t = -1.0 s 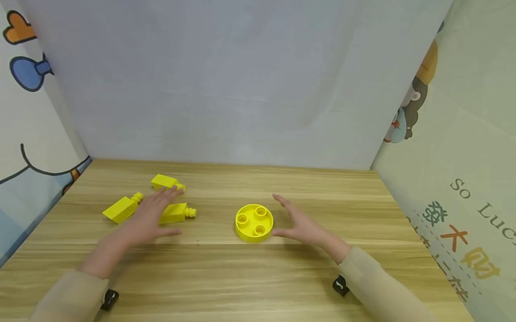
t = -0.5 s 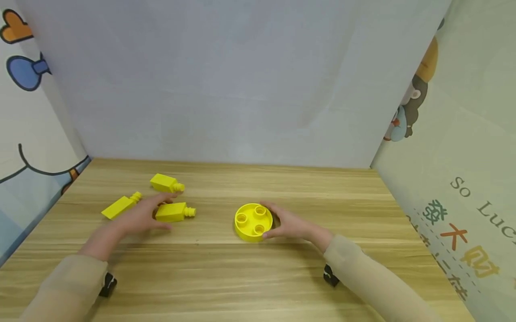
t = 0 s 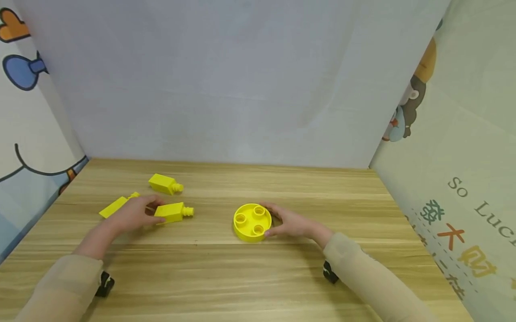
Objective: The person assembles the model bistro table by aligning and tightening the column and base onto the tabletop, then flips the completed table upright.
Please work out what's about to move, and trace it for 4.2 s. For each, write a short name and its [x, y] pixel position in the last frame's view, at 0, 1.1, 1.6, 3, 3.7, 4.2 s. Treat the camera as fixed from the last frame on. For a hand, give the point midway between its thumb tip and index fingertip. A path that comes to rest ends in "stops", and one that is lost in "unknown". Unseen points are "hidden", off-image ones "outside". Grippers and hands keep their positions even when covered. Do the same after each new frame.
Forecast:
yellow leg with threaded tip: [172, 212] [189, 199] [210, 197] [245, 221] [252, 226] [252, 227]
left hand: [170, 209] [182, 197] [204, 194] [242, 214] [252, 219] [256, 223]

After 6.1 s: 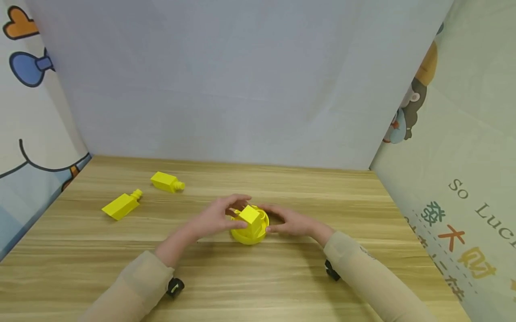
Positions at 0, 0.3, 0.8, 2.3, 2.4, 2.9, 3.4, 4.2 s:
left hand: [248, 209] [251, 213] [255, 212] [257, 213] [256, 214] [256, 214] [260, 219] [253, 221]

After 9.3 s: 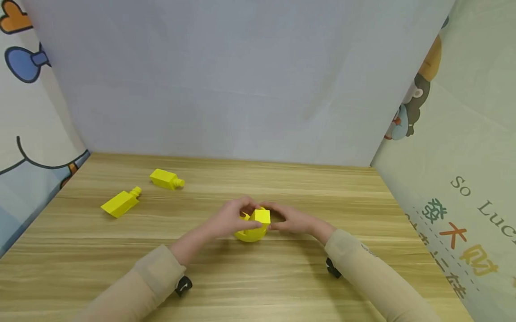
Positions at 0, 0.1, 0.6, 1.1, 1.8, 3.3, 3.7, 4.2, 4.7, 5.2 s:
round yellow tabletop with three sockets: [251, 223] [250, 223] [250, 223] [250, 223] [250, 222] [253, 227] [253, 227] [260, 224] [261, 222] [260, 219]
yellow leg with threaded tip: [260, 221] [260, 222] [258, 224] [257, 224] [254, 225] [258, 229] [260, 229] [271, 225] [275, 220] [276, 214]
yellow leg with threaded tip: [121, 203] [121, 203] [121, 203] [121, 203] [121, 203] [121, 203] [129, 213] [130, 213] [136, 209] [149, 199]
left hand: [258, 214] [258, 214] [255, 214] [259, 220] [255, 220] [159, 198] [138, 203] [132, 211] [136, 203] [149, 189]
right hand: [259, 212] [259, 212] [259, 213] [259, 212] [258, 212] [248, 225] [250, 225] [262, 223] [270, 216] [274, 208]

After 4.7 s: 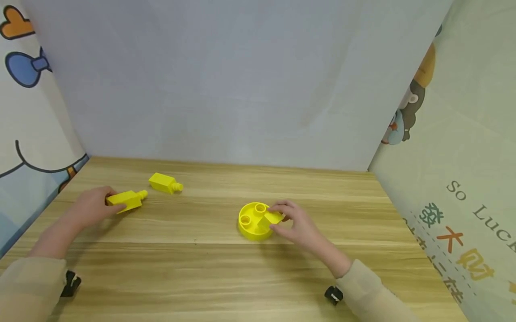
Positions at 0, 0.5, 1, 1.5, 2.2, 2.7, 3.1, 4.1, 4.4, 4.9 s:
round yellow tabletop with three sockets: [256, 221] [256, 219] [253, 217] [252, 216] stops
yellow leg with threaded tip: [271, 220] [272, 214] [271, 208] [269, 206] [266, 203] stops
yellow leg with threaded tip: [127, 200] [141, 188] [172, 177] [204, 179] [242, 195] [250, 198] [252, 201] [251, 209] stops
left hand: [128, 200] [142, 185] [169, 173] [202, 174] [241, 189] [249, 192] [251, 198] [250, 206] stops
right hand: [265, 216] [270, 208] [270, 199] [266, 200] [263, 197] stops

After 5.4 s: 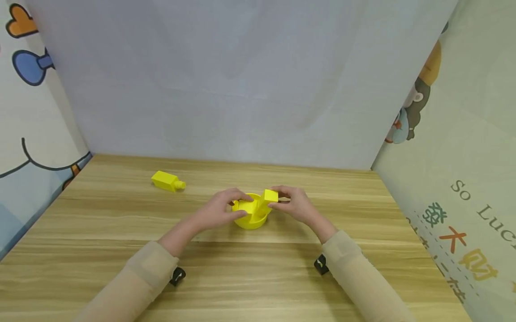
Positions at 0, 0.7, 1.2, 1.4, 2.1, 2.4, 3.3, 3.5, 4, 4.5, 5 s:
left hand: [248, 204] [244, 201] [243, 205] [242, 204] [238, 199] [240, 195] [241, 196] [243, 195] stops

